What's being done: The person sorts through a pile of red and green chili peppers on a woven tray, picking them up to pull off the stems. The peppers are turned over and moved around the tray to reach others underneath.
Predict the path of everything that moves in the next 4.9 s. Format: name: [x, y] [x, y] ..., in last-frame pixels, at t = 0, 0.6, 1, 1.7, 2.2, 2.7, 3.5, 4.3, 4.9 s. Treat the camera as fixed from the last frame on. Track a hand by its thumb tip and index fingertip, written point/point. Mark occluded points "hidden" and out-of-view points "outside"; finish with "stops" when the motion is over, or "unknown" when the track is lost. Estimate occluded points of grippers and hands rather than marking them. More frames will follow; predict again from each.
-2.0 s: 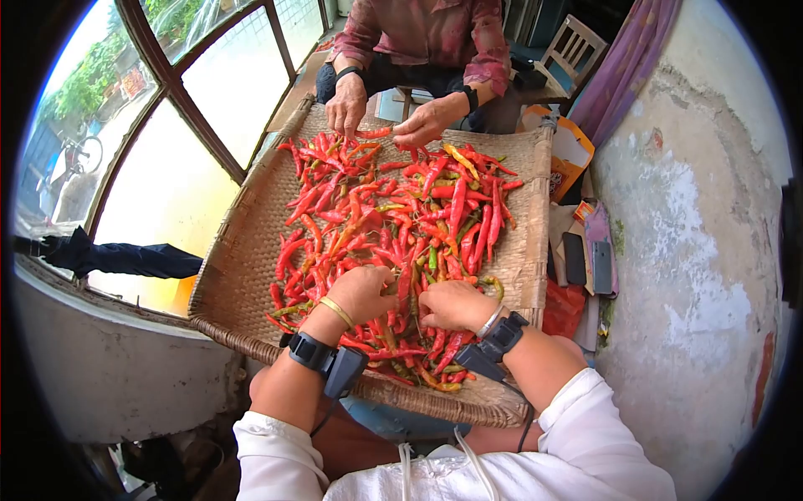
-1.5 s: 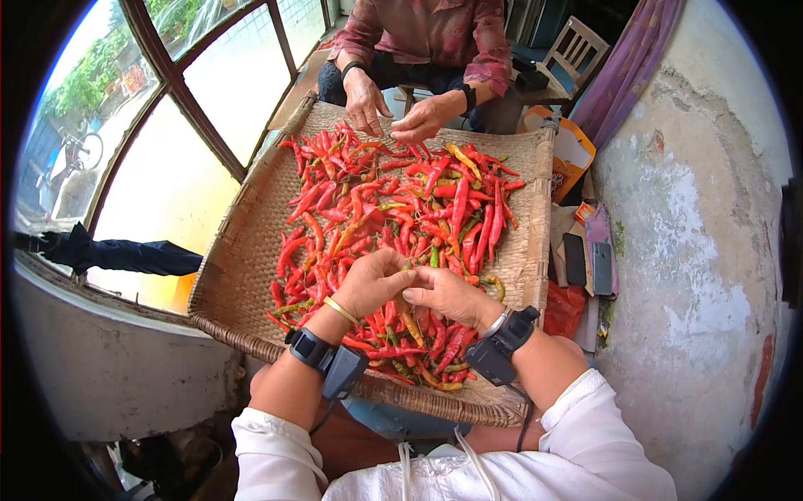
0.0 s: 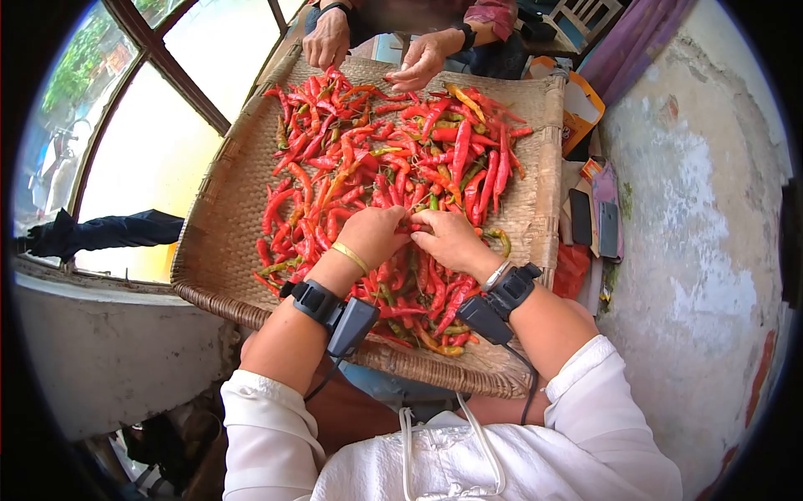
red chili pepper: [409, 227] [419, 200] [392, 206] [347, 136] hidden hidden hidden hidden hidden
tapered red chili pepper: hidden hidden hidden hidden [406, 235] [413, 216] [390, 192] [350, 148] hidden
left hand: [404, 237]/[400, 216] [402, 197]/[401, 207] [377, 179]/[401, 192] [325, 143]/[340, 143] [409, 241]/[409, 229] [419, 220]/[414, 230] [397, 193]/[390, 205] [339, 151]/[353, 156] [391, 248]/[381, 228]
right hand: [414, 233]/[414, 215] [405, 229]/[402, 208] [418, 225]/[427, 218] [420, 248]/[416, 227] [418, 256]/[420, 253] [420, 216]/[417, 199] [405, 237]/[409, 238] [416, 220]/[411, 217] [439, 189]/[461, 155]

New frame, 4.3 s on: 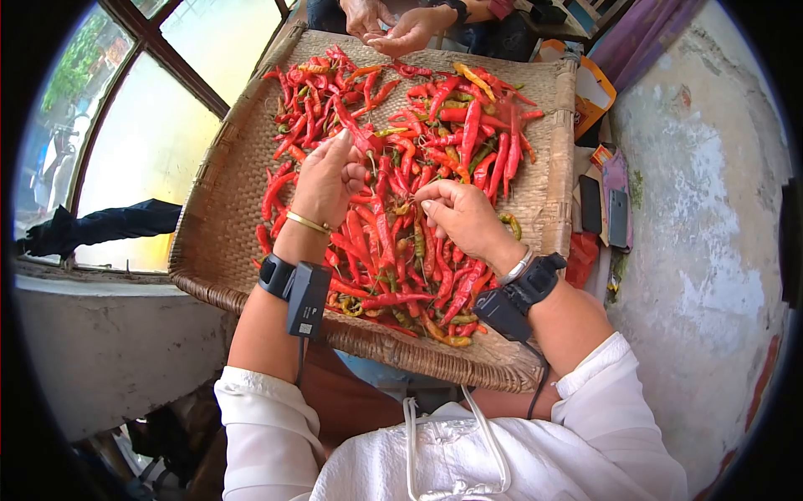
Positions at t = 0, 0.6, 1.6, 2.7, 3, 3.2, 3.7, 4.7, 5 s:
small green chili pepper: hidden [404, 211] [432, 227] hidden hidden hidden hidden hidden hidden
long red chili pepper: hidden hidden hidden [430, 204] [434, 203] [368, 124] [322, 122] stops
orange-red chili pepper: hidden hidden hidden hidden hidden hidden hidden [436, 220] [406, 162]
left hand: [341, 132]/[355, 137] [397, 233]/[387, 213] [418, 223]/[410, 220] [426, 231]/[428, 229] [417, 228]/[415, 243] [343, 148]/[365, 143] [415, 241]/[415, 217] [446, 234]/[440, 222] [394, 166]/[398, 179]
right hand: [424, 205]/[418, 201] [448, 172]/[471, 136] [438, 238]/[439, 211] [435, 208]/[432, 207] [451, 183]/[447, 200] [462, 174]/[451, 185] [445, 200]/[440, 195] [448, 217]/[440, 212] [478, 169]/[467, 181]

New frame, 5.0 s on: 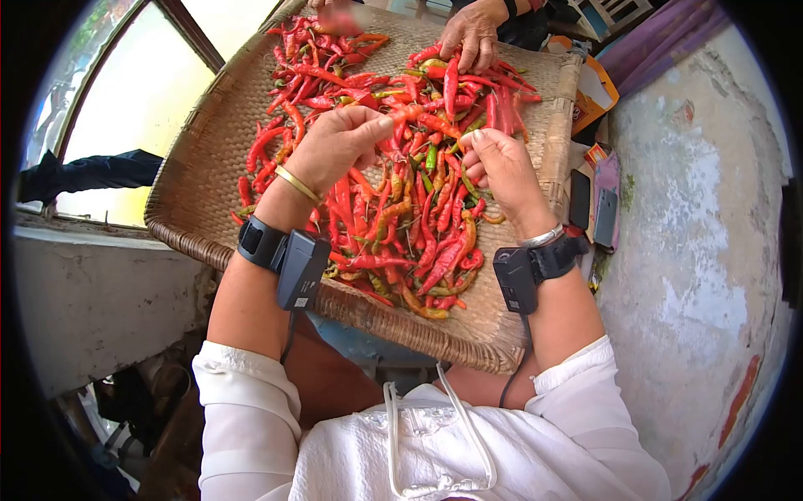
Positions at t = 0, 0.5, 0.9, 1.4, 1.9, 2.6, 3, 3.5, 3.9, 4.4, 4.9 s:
orange-green chili pepper: hidden hidden [416, 198] [360, 71] hidden hidden hidden hidden hidden hidden hidden
red chili pepper: hidden hidden hidden hidden hidden hidden [405, 233] [394, 203] [418, 217] [387, 32] hidden
left hand: [389, 119]/[391, 133] [404, 217]/[401, 203] [404, 230]/[400, 218] [341, 71]/[351, 73] [412, 222]/[411, 202] [398, 239]/[403, 226] [353, 153]/[369, 140] [433, 178]/[432, 177] [414, 227]/[407, 222] [367, 60]/[364, 49] [425, 234]/[432, 219]
right hand: [475, 135]/[462, 146] [435, 233]/[440, 217] [426, 242]/[431, 229] [425, 229]/[425, 212] [439, 217]/[438, 210] [440, 220]/[441, 217] [417, 240]/[418, 233] [414, 217]/[420, 214] [425, 227]/[431, 224] [464, 226]/[466, 207] [459, 237]/[453, 226]

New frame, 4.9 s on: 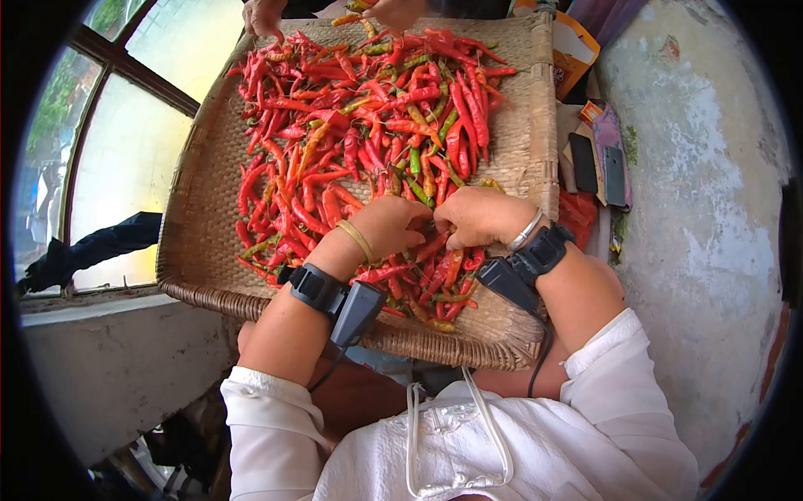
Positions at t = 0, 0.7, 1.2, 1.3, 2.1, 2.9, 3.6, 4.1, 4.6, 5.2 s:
small red chili pepper: hidden hidden hidden hidden hidden [422, 198] [376, 139] hidden hidden hidden
plump red chili pepper: hidden hidden hidden hidden hidden hidden hidden [437, 235] [441, 203] hidden
left hand: [420, 242]/[425, 224] [410, 215]/[401, 227] [402, 205]/[393, 218] [402, 206]/[393, 217] [410, 206]/[408, 194] [418, 202]/[416, 208] [379, 147]/[372, 128] [424, 245]/[432, 225] [434, 223]/[425, 230] [339, 110]/[345, 96]
right hand: [455, 237]/[448, 227] [448, 198]/[434, 189] [419, 146]/[416, 131] [419, 153]/[418, 146] [456, 208]/[440, 199] [434, 198]/[434, 190] [463, 253]/[458, 241] [470, 248]/[465, 243] [447, 200]/[446, 199] [451, 156]/[456, 151]

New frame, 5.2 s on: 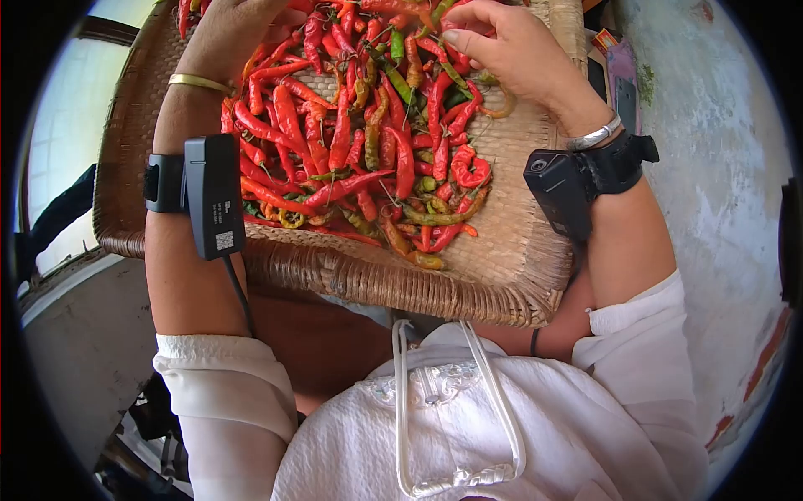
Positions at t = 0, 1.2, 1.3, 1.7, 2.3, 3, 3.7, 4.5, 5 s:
plump red chili pepper: hidden hidden [425, 99] [449, 70] [405, 39] hidden hidden hidden hidden
left hand: outside [377, 122]/[386, 104] [379, 110]/[389, 92] [420, 84]/[424, 56] [407, 75]/[408, 95] [407, 73]/[404, 61] [410, 49]/[396, 50] [331, 85]/[332, 75] [358, 148]/[359, 119]
right hand: [452, 32]/[457, 31] [455, 101]/[450, 96] [449, 90]/[445, 84] outside/[435, 21] outside [448, 61]/[429, 43] [408, 53]/[394, 49] [441, 54]/[438, 58] [398, 66]/[401, 56]

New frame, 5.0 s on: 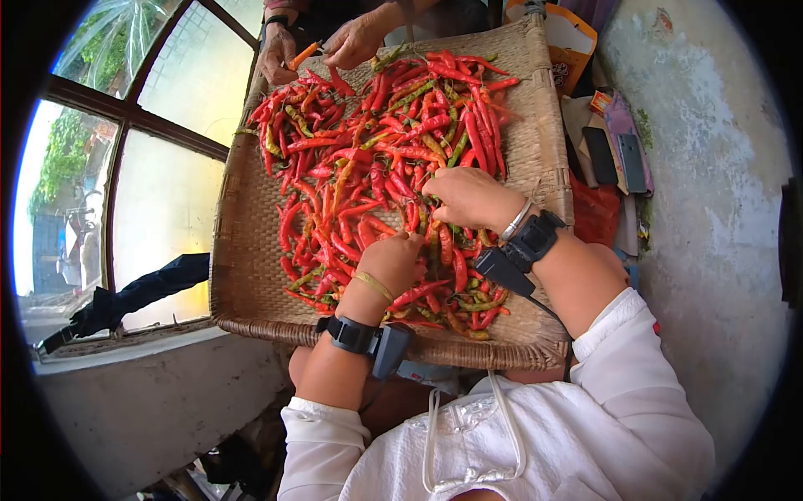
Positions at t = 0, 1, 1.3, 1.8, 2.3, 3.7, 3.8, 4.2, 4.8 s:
left hand: [421, 264]/[419, 243] [440, 246]/[437, 245] [433, 242]/[428, 244] [362, 172]/[356, 153] [440, 259]/[438, 239] [400, 258]/[382, 252] [404, 241]/[392, 240] [385, 198]/[384, 201] [422, 276]/[429, 266]
right hand: [439, 208]/[440, 199] [440, 228]/[450, 218] [451, 228]/[462, 220] [465, 231]/[461, 221] [468, 238]/[467, 232] [460, 215]/[462, 207] [452, 222]/[454, 212] [462, 235]/[464, 225] [465, 230]/[467, 222]

